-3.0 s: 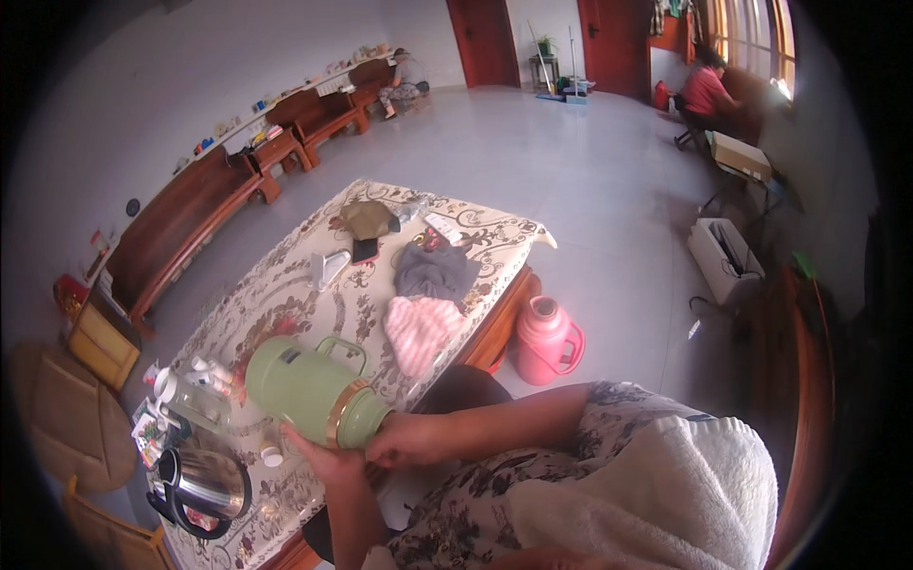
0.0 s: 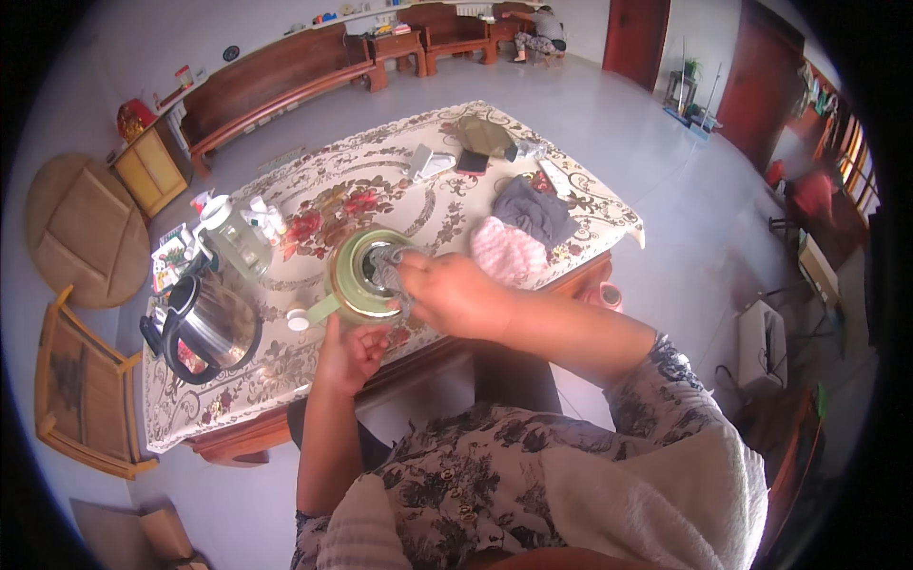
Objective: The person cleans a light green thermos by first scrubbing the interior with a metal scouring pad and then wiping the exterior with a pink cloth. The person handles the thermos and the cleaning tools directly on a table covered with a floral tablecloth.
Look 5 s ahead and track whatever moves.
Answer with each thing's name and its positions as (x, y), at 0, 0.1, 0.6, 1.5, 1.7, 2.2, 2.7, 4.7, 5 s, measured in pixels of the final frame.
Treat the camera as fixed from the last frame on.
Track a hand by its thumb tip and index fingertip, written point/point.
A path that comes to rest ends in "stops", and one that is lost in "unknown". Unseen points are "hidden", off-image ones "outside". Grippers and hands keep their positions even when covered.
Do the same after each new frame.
light green thermos: (368, 276) (368, 274) (355, 282) (364, 264) (371, 268) (358, 274) (352, 278) (383, 284) (415, 271)
silver mesh scouring pad: (391, 271) (388, 269) (375, 271) (369, 248) (381, 244) (382, 248) (380, 247) (426, 224) (442, 195)
left hand: (328, 304)/(386, 327) (326, 307)/(383, 327) (331, 318)/(386, 337) (295, 322)/(291, 322) (343, 313)/(308, 267) (365, 313)/(314, 252) (371, 323)/(312, 263) (397, 323)/(344, 253) (408, 324)/(374, 244)
right hand: (417, 303)/(403, 278) (417, 305)/(404, 280) (410, 308)/(393, 277) (386, 282)/(371, 256) (389, 276)/(380, 253) (385, 279)/(374, 258) (387, 288)/(379, 262) (431, 242)/(429, 220) (448, 238)/(433, 219)

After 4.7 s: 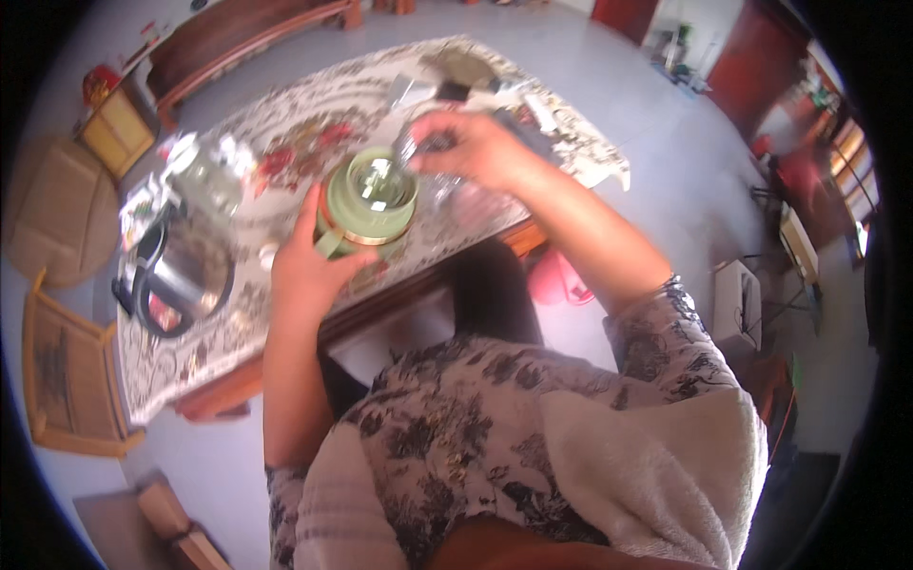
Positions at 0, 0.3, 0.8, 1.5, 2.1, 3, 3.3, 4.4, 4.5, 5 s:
light green thermos: (365, 207) (400, 193) (409, 184) (413, 219) (387, 194) (381, 213) (394, 219) (275, 220) (271, 221) (322, 231)
silver mesh scouring pad: (414, 142) (432, 114) (480, 178) (357, 188) (459, 206) (469, 219) (479, 259) (434, 138) (434, 155) (350, 136)
left hand: (381, 248)/(323, 176) (392, 249)/(356, 164) (401, 241)/(372, 155) (362, 244)/(374, 162) (379, 250)/(355, 162) (402, 271)/(355, 187) (427, 274)/(377, 191) (231, 246)/(230, 238) (233, 248)/(226, 239) (287, 224)/(263, 211)
right hand: (418, 162)/(416, 139) (437, 157)/(421, 137) (452, 160)/(459, 152) (412, 188)/(403, 183) (427, 180)/(437, 183) (446, 188)/(453, 195) (465, 223)/(448, 251) (439, 135)/(436, 107) (438, 162)/(430, 142) (369, 130)/(359, 115)

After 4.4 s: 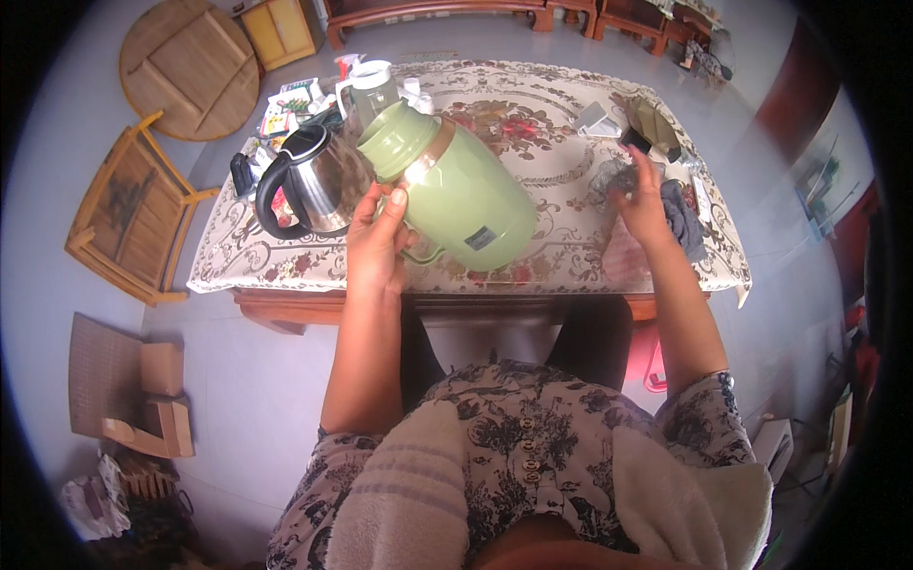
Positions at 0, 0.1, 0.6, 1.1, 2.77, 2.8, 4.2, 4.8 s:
light green thermos: (454, 188) (449, 187) (493, 221) (527, 228) (483, 217) (482, 222) (307, 238) (459, 203)
silver mesh scouring pad: (613, 185) (603, 199) (572, 152) (594, 221) (566, 223) (565, 222) (586, 227) (586, 227)
white thermos stopper: (426, 210) (426, 210) (426, 210) (426, 210) hidden hidden hidden (568, 140)
left hand: (401, 191)/(397, 181) (403, 194)/(392, 180) (467, 199)/(441, 173) (513, 204)/(488, 173) (442, 172)/(450, 173) (443, 173)/(450, 173) (224, 242)/(233, 240) (395, 180)/(399, 197)
right hand: (619, 184)/(626, 157) (605, 208)/(604, 185) (583, 156)/(580, 137) (558, 169)/(567, 133) (528, 167)/(515, 148) (529, 166)/(515, 148) (418, 232)/(396, 202) (602, 122)/(564, 119)

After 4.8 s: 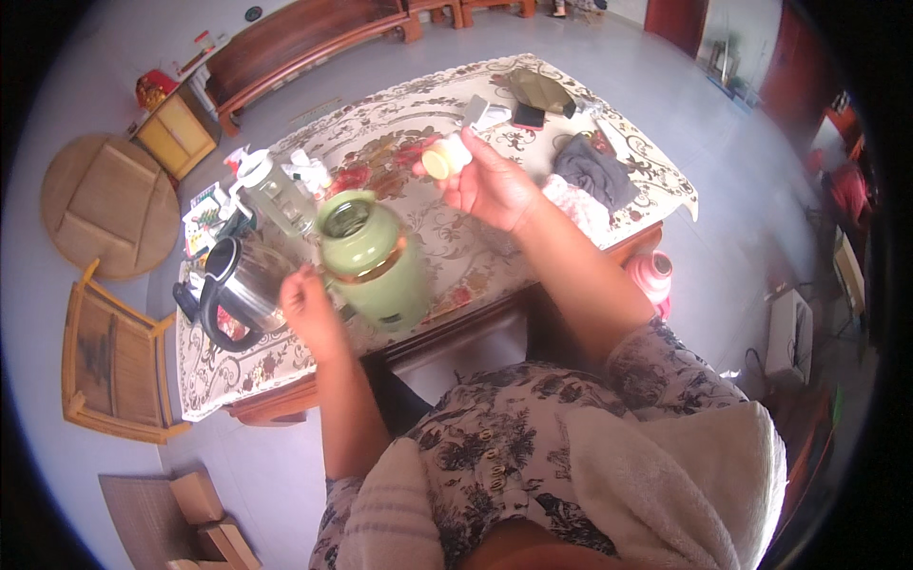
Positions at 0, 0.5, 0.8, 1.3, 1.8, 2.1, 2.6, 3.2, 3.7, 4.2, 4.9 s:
light green thermos: (371, 264) (414, 252) (415, 256) (416, 252) (400, 256) (411, 251) (420, 264) (415, 256) (415, 258) (431, 269) (425, 248)
white thermos stopper: (445, 157) (394, 188) (391, 197) (395, 191) (363, 207) (383, 202) hidden hidden hidden hidden (418, 192)
pink striped cloth: (576, 208) (576, 208) (576, 208) (576, 208) (560, 205) (492, 120) (389, 216) (387, 203) (392, 215) (368, 232) (375, 184)
left hand: (306, 269)/(316, 282) (357, 249)/(367, 257) (358, 248)/(366, 259) (353, 268)/(362, 273) (345, 274)/(357, 289) (361, 274)/(375, 290) (380, 266)/(388, 289) (374, 266)/(383, 290) (380, 266)/(385, 289) (399, 270)/(406, 291) (394, 268)/(403, 289)
right hand: (464, 128)/(428, 142) (386, 207)/(366, 180) (383, 207)/(362, 186) (542, 156)/(532, 110) (570, 213)/(565, 207) (510, 134)/(482, 139) (375, 185)/(372, 188) (397, 189)/(377, 159) (420, 193)/(369, 189) (375, 204)/(374, 184) (437, 167)/(407, 154)

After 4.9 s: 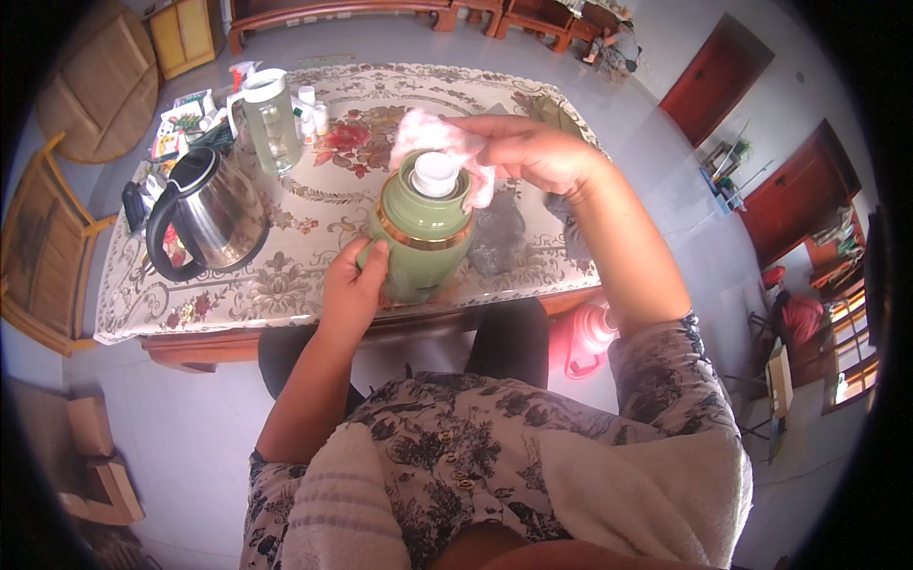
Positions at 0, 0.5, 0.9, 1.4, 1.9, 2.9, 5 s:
light green thermos: (422, 231) (419, 233) (420, 233) (425, 226) (387, 214) (366, 203) (397, 179)
white thermos stopper: (435, 172) (427, 165) (412, 154) (394, 140) (375, 127) (322, 112) (355, 94)
pink striped cloth: (439, 145) (439, 159) (429, 163) (396, 148) (405, 120) (362, 172) (451, 225)
left hand: (383, 240)/(384, 265) (385, 237)/(384, 265) (388, 240)/(388, 269) (442, 265)/(438, 272) (325, 202)/(346, 236) (300, 189)/(322, 215) (335, 153)/(343, 178)
right hand: (478, 156)/(445, 130) (455, 181)/(436, 144) (435, 185)/(422, 148) (411, 151)/(407, 137) (412, 140)/(400, 116) (370, 141)/(371, 124) (451, 217)/(454, 199)

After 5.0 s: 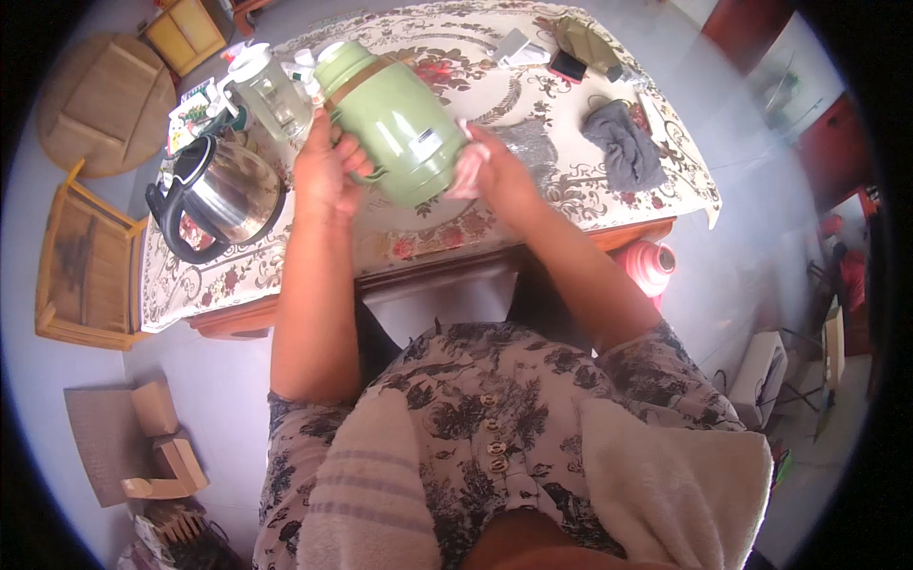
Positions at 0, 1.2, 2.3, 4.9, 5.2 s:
light green thermos: (392, 125) (402, 127) (389, 121) (366, 98) (367, 109)
white thermos stopper: (328, 50) (355, 45) (337, 48) hidden (323, 48)
pink striped cloth: (468, 164) (449, 125) (429, 141) (395, 103) (411, 123)
left hand: (320, 113)/(333, 136) (347, 104)/(364, 124) (341, 96)/(363, 110) (317, 103)/(343, 105) (328, 126)/(320, 146)
right hand: (468, 155)/(470, 135) (426, 113)/(457, 93) (392, 129)/(431, 71) (367, 141)/(406, 62) (382, 172)/(426, 85)

